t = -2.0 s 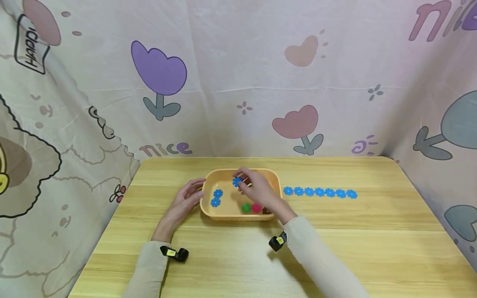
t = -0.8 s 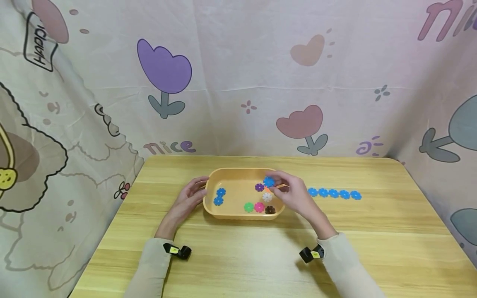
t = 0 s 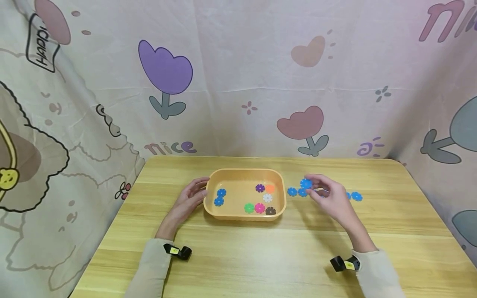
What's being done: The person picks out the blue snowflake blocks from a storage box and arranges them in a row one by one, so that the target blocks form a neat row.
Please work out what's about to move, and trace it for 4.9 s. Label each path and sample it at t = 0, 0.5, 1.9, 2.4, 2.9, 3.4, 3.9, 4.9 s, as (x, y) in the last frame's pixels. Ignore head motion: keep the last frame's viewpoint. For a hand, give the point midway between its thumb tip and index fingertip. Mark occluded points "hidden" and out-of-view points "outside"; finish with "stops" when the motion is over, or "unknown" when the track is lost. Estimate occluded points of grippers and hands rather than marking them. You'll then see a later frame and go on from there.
blue snowflake block: (306, 184) (333, 180) (371, 196) stops
right hand: (303, 185) (330, 181) (370, 197) (368, 198) (367, 198) (368, 198) (365, 189) (313, 185)

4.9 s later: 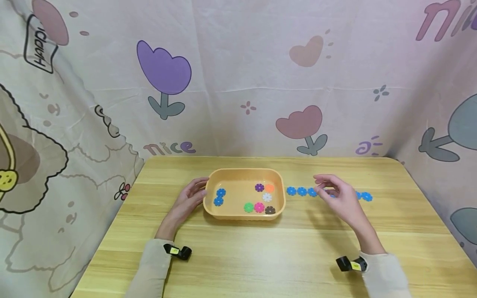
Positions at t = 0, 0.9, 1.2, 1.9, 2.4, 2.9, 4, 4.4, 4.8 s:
blue snowflake block: (221, 193) (221, 193) (221, 193) (221, 193) (221, 193) (221, 192) (226, 183) (230, 181) (238, 180)
right hand: (312, 184) (260, 191) (243, 191) (220, 189) (215, 191) (215, 193) (218, 183) (223, 182) (231, 181)

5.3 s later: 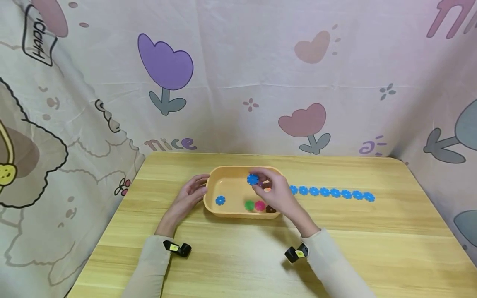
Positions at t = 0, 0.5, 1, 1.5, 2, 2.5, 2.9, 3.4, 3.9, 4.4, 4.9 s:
blue snowflake block: (253, 180) (272, 180) (297, 179) (322, 178) (343, 176) (363, 181) (376, 187) (383, 196) stops
right hand: (246, 181) (266, 182) (293, 182) (318, 179) (341, 178) (361, 181) (374, 187) (381, 197) (380, 200) (381, 199) (379, 192)

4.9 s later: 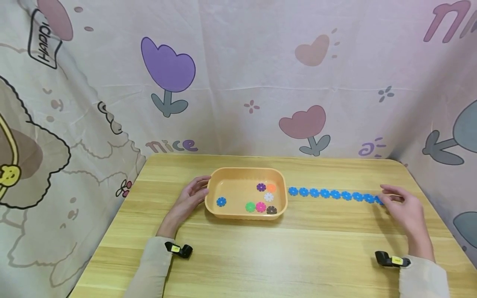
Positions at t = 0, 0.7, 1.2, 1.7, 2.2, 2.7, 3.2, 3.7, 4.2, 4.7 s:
blue snowflake block: (221, 202) (221, 202) (221, 202) (221, 202) (221, 202) (221, 202) (221, 202) (221, 202) (222, 202) (228, 195)
right hand: (379, 192) (344, 181) (321, 182) (292, 187) (259, 189) (235, 190) (221, 193) (216, 200) (217, 203) (222, 194)

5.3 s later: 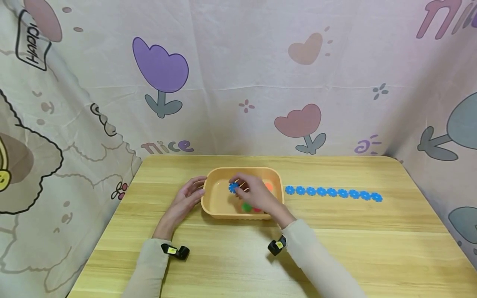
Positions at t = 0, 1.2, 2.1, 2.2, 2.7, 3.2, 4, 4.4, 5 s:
blue snowflake block: (234, 188) (267, 185) (307, 183) (312, 181) (338, 177) (364, 179) (389, 191) (392, 196) (389, 198)
right hand: (227, 188) (260, 187) (302, 184) (307, 183) (336, 178) (362, 180) (385, 192) (390, 198) (388, 200)

